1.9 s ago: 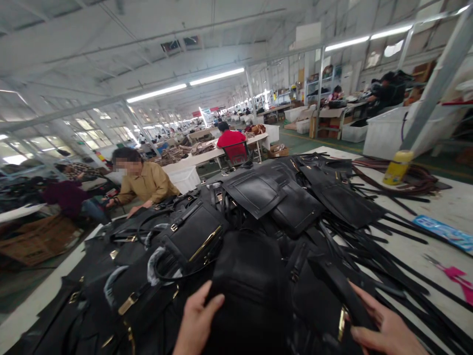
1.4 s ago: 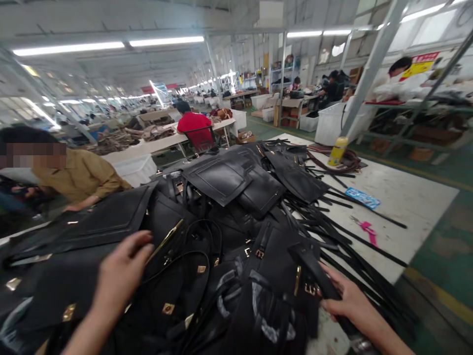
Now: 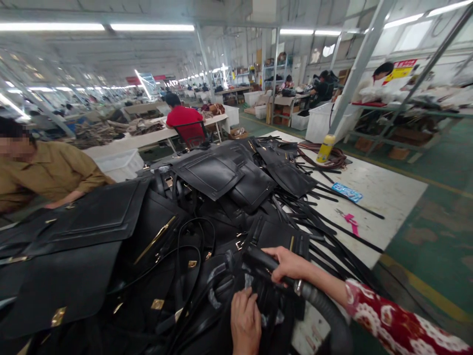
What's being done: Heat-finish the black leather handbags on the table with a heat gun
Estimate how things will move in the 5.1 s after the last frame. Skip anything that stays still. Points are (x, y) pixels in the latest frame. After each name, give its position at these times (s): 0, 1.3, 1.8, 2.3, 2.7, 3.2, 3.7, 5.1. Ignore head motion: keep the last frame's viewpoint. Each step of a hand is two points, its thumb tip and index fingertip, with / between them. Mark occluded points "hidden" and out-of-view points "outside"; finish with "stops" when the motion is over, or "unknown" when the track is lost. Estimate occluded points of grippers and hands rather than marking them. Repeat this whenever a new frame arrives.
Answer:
black heat gun nozzle with grey hose: (268, 261) (348, 288) (301, 265) (355, 288) (341, 239) (328, 227) (293, 216) (349, 241)
black leather handbag with gold hardware: (262, 276) (262, 276) (262, 276) (262, 276) (262, 276) (262, 276) (262, 276) (247, 256)
left hand: (252, 306)/(258, 296) (260, 273)/(252, 266) (262, 272)/(255, 266) (262, 272)/(254, 266) (283, 263)/(273, 250) (287, 262)/(276, 246) (282, 265)/(272, 247) (235, 247)/(224, 249)
right hand: (273, 282)/(256, 259) (384, 315)/(342, 287) (319, 283)/(293, 255) (389, 317)/(347, 284) (354, 253)/(332, 233) (337, 238)/(320, 221) (299, 226)/(285, 211) (370, 264)/(342, 232)

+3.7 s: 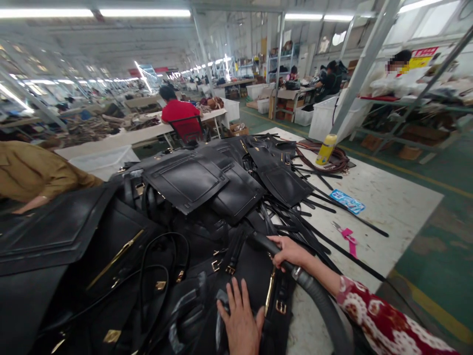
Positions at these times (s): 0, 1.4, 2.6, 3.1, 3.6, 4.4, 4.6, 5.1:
black heat gun nozzle with grey hose: (271, 247) (336, 296) (292, 265) (330, 301) (283, 336) outside (289, 332) (300, 273)
black leather handbag with gold hardware: (240, 296) (217, 285) hidden (233, 300) (223, 319) stops
left hand: (254, 308)/(244, 282) (194, 286)/(185, 284) unknown
right hand: (275, 263)/(262, 238) (363, 342)/(329, 280) (295, 288)/(286, 251) (354, 346)/(327, 288) outside/(268, 320) outside/(286, 349) outside/(280, 312) (307, 293)/(291, 262)

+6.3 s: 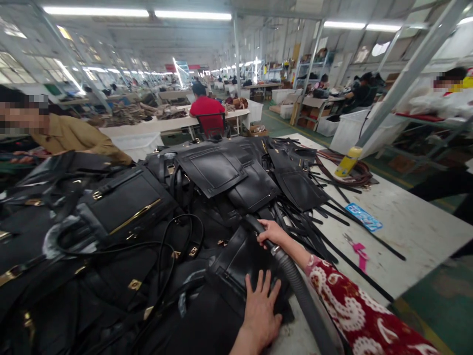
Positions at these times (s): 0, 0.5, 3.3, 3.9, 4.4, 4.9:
black heat gun nozzle with grey hose: (259, 229) (287, 251) hidden (291, 279) (268, 244) (288, 253)
black leather handbag with gold hardware: (229, 291) (229, 291) (222, 245) (69, 225) stops
left hand: (282, 319)/(281, 282) (283, 330)/(278, 288) (161, 252)/(164, 260) (178, 245)/(181, 230) (233, 288)/(236, 267) (255, 300)/(251, 275)
right hand: (258, 240)/(254, 222) (291, 265)/(281, 241) unknown

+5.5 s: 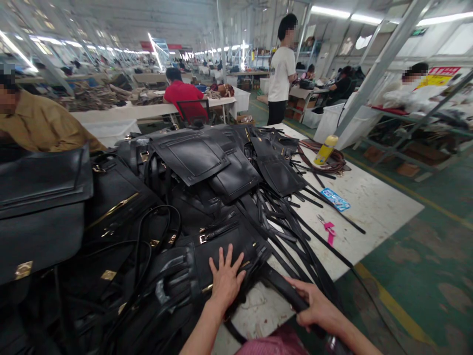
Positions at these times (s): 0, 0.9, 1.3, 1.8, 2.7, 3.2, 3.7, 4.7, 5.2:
black heat gun nozzle with grey hose: (288, 292) (271, 289) (209, 319) (167, 326) (181, 316) (156, 269) (196, 323) (259, 261) (266, 326)
black leather handbag with gold hardware: (214, 264) (214, 264) (214, 264) (214, 264) (214, 264) (214, 264) (215, 286) (165, 210) (198, 270)
left hand: (241, 273)/(244, 255) (246, 289)/(239, 260) (149, 327)/(159, 306) (137, 345)/(144, 322) (147, 303)/(147, 282) (143, 319)/(145, 298) (156, 289)/(155, 279) (93, 275)/(130, 246) (185, 322)/(201, 284)
right hand: (305, 324)/(283, 278) (278, 314)/(264, 273) outside/(208, 303) outside/(162, 311) outside/(177, 302) (149, 290)/(156, 257) outside/(197, 306) (243, 304)/(264, 249) outside/(270, 307)

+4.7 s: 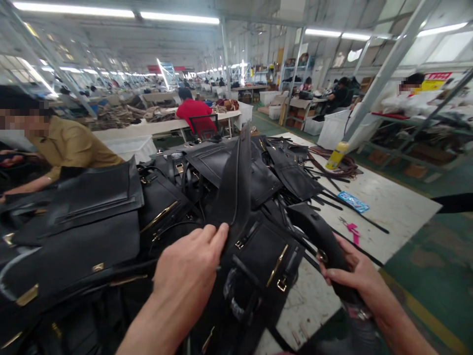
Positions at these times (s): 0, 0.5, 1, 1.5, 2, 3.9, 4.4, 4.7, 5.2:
black heat gun nozzle with grey hose: (325, 242) (330, 303) (279, 285) (295, 304) (241, 246) (282, 227) (305, 209) (316, 256) (308, 258)
black leather handbag with gold hardware: (231, 207) (250, 263) (250, 265) (250, 265) (250, 265) hidden (263, 260) (260, 265) (255, 273)
left hand: (215, 250)/(229, 231) (249, 308)/(256, 274) (251, 305)/(254, 277) stops
right hand: (326, 271)/(323, 234) (346, 344)/(328, 289) (295, 319)/(276, 278) (303, 325)/(280, 284) (245, 261)/(238, 239) (283, 237)/(281, 221) (303, 221)/(301, 207) (319, 265)/(307, 242) (314, 270)/(302, 246)

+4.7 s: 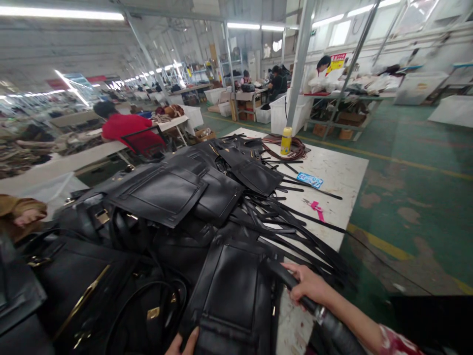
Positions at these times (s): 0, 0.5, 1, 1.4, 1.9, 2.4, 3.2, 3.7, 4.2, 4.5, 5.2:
black heat gun nozzle with grey hose: (287, 277) (280, 283) (275, 352) outside outside outside outside outside outside outside outside
black leather handbag with gold hardware: (232, 318) (226, 338) (214, 339) (216, 345) (207, 354) outside outside outside outside outside outside
right hand: (292, 291)/(276, 260) (288, 301)/(272, 267) outside/(265, 339) outside outside outside outside outside/(262, 354) outside outside outside

